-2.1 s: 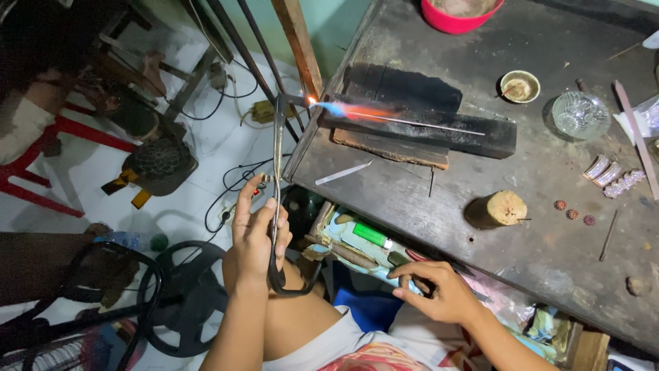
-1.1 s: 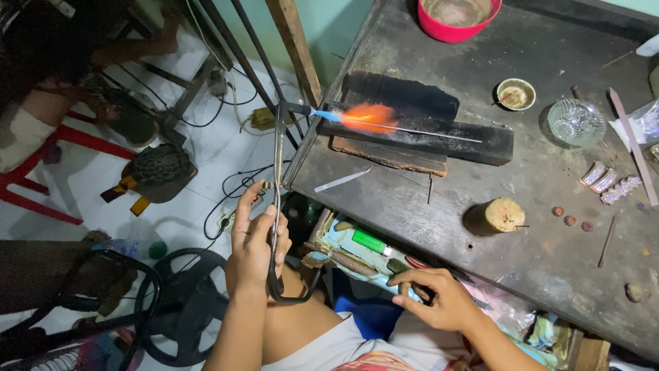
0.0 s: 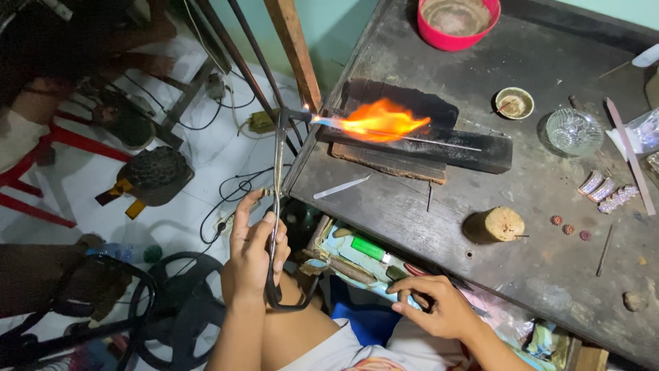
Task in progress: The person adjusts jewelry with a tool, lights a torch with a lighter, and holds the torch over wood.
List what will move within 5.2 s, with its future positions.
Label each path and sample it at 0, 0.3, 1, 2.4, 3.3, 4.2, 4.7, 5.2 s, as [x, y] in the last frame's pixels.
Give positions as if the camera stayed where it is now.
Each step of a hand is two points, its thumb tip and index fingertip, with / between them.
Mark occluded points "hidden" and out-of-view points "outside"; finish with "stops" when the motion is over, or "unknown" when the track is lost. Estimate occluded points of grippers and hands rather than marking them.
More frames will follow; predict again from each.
gas torch with black hose: [277, 197] [274, 197] [276, 198] [275, 195] [285, 198] [293, 201] stops
left hand: [269, 215]/[267, 193] [267, 216]/[262, 190] [269, 216]/[266, 191] [267, 216]/[263, 189] [276, 218]/[272, 194] [285, 222]/[280, 197] stops
right hand: [392, 304]/[391, 296] [392, 303]/[390, 294] [393, 303]/[390, 293] [394, 303]/[391, 294] [394, 304]/[391, 295] [300, 357]/[286, 307] [306, 355]/[293, 308] [312, 357]/[298, 299]

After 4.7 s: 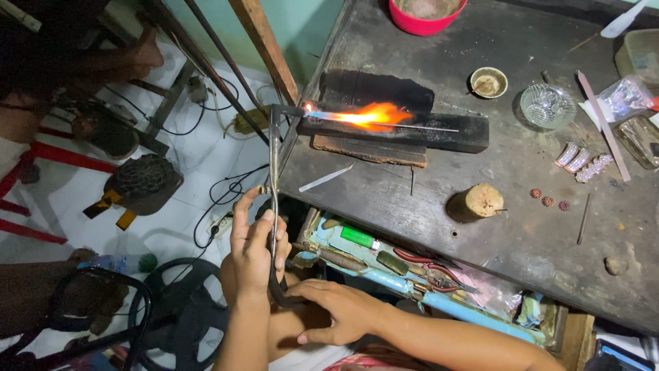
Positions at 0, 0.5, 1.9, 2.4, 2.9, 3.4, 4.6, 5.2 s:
gas torch with black hose: [274, 193] [275, 193] [283, 191] [284, 190] [290, 192] [295, 190] stops
left hand: [269, 213]/[262, 190] [269, 215]/[262, 189] [277, 212]/[273, 185] [279, 211]/[275, 189] [284, 212]/[279, 189] [291, 210]/[286, 187] stops
right hand: [299, 342]/[285, 298] [306, 344]/[289, 289] [313, 336]/[299, 290] [322, 338]/[307, 288] [322, 345]/[305, 293] [366, 322]/[351, 273] [395, 288]/[391, 268] [396, 289]/[390, 269]

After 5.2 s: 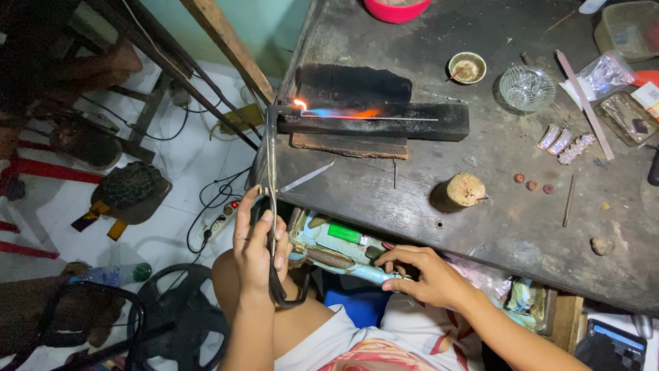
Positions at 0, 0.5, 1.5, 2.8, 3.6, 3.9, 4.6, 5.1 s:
gas torch with black hose: [272, 194] [278, 194] [281, 192] [282, 192] [290, 192] [291, 192] [287, 192] [294, 191]
left hand: [267, 215]/[259, 188] [271, 215]/[266, 190] [276, 215]/[269, 189] [277, 212]/[273, 194] [285, 212]/[280, 189] [285, 214]/[279, 187] [282, 213]/[278, 190] [289, 212]/[283, 185]

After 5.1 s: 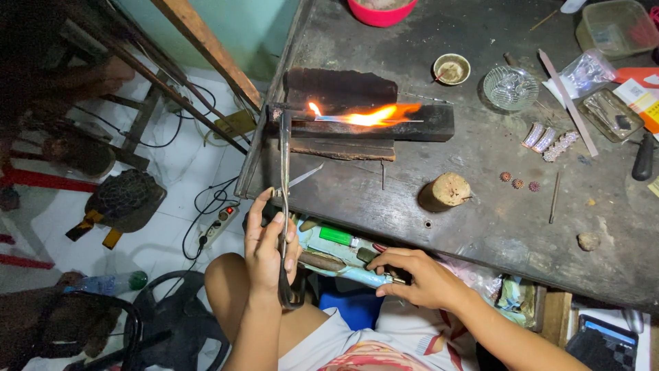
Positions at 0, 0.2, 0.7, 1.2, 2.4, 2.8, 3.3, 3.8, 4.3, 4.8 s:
gas torch with black hose: [284, 196] [285, 195] [285, 195] [289, 196] [292, 197] [287, 196] [292, 196] [295, 195] [301, 194] [302, 193]
left hand: [279, 217]/[273, 190] [279, 216]/[274, 192] [281, 216]/[274, 191] [285, 219]/[278, 192] [287, 218]/[281, 193] [284, 217]/[278, 195] [287, 218]/[280, 191] [291, 216]/[285, 193] [296, 214]/[292, 192] [297, 215]/[292, 189]
right hand: [374, 294]/[368, 271] [374, 294]/[368, 271] [373, 293]/[369, 272] [306, 346]/[293, 299] [382, 287]/[387, 278] stops

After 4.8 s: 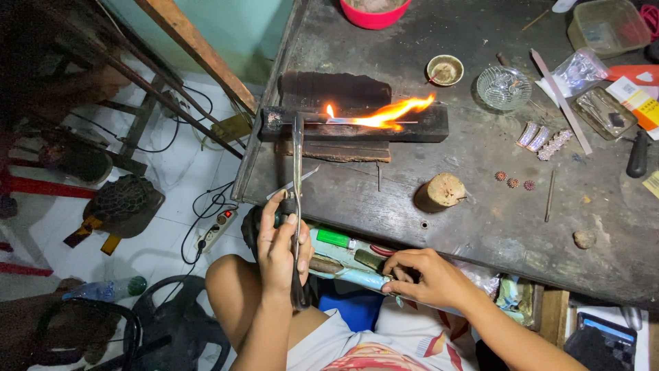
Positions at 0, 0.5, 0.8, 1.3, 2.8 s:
right hand: [382, 289]/[387, 277] [381, 288]/[386, 277] [381, 289]/[386, 277] [320, 353]/[303, 296] [367, 298]/[369, 282]

